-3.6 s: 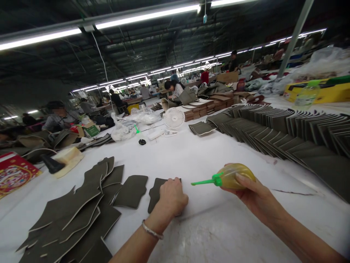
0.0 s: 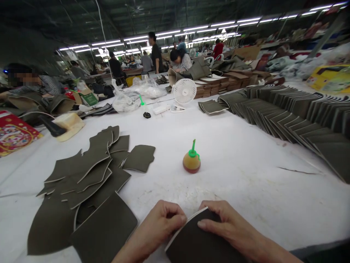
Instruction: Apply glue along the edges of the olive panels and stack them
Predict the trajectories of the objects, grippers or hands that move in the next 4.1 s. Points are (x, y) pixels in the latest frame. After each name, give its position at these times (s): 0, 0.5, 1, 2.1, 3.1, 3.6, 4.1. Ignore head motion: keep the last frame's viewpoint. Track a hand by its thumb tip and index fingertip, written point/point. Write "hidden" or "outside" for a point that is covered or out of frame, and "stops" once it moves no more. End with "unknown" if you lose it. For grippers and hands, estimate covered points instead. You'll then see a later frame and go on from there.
olive panel: (201, 241) (202, 250) (197, 259) (198, 252) outside outside outside
left hand: (189, 220)/(185, 231) (190, 227)/(187, 237) (191, 231)/(189, 237) (188, 216)/(186, 221) (191, 258)/outside (191, 262)/outside (194, 257)/outside
right hand: (198, 223)/(208, 228) (197, 227)/(205, 234) (203, 237)/(195, 233) (214, 257)/outside (213, 251)/(216, 261) (208, 250)/(215, 261) (209, 249)/(215, 258)

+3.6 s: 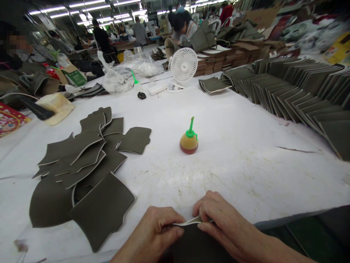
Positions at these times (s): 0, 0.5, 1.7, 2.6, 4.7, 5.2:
olive panel: (194, 244) (196, 244) (213, 245) (209, 248) hidden hidden
left hand: (184, 231)/(189, 238) (187, 227)/(193, 233) (196, 229)/(199, 226) (197, 227)/(198, 240) (141, 152)/(131, 141) (131, 146)/(136, 128)
right hand: (202, 221)/(207, 231) (202, 221)/(208, 228) (215, 225)/(225, 231) (206, 232)/(208, 235) unknown

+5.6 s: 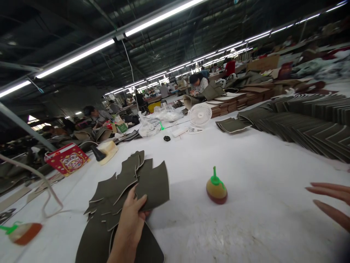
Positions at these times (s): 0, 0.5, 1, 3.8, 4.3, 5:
glue squeeze bottle with green nozzle: (217, 190) (217, 190) (217, 190) hidden (227, 202) (224, 200)
olive panel: (153, 186) (189, 223) (202, 237) (172, 217) (176, 218) (177, 218)
left hand: (148, 193)/(141, 181) (183, 226)/(172, 206) (193, 242)/(177, 222) (187, 214)/(197, 205) (189, 212)/(198, 202) (191, 214)/(198, 203)

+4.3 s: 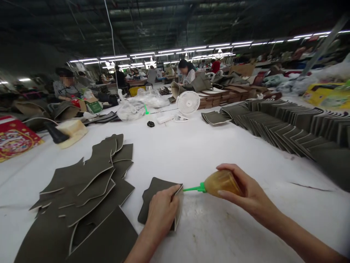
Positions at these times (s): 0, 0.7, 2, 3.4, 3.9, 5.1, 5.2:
glue squeeze bottle with green nozzle: (220, 184) (217, 182) (217, 188) (217, 202) (217, 199) (216, 187) (217, 195)
right hand: (219, 189)/(219, 170) (210, 186)/(212, 171) (210, 187)/(211, 175) (212, 205)/(210, 188) (212, 204)/(210, 186) (213, 191)/(213, 175) (213, 194)/(212, 178)

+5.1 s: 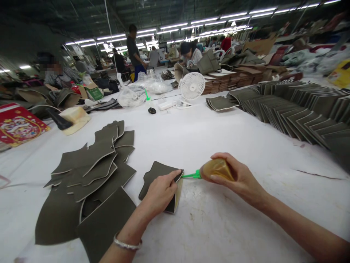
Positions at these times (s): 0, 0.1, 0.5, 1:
glue squeeze bottle with green nozzle: (216, 172) (216, 179) (219, 175) (218, 170)

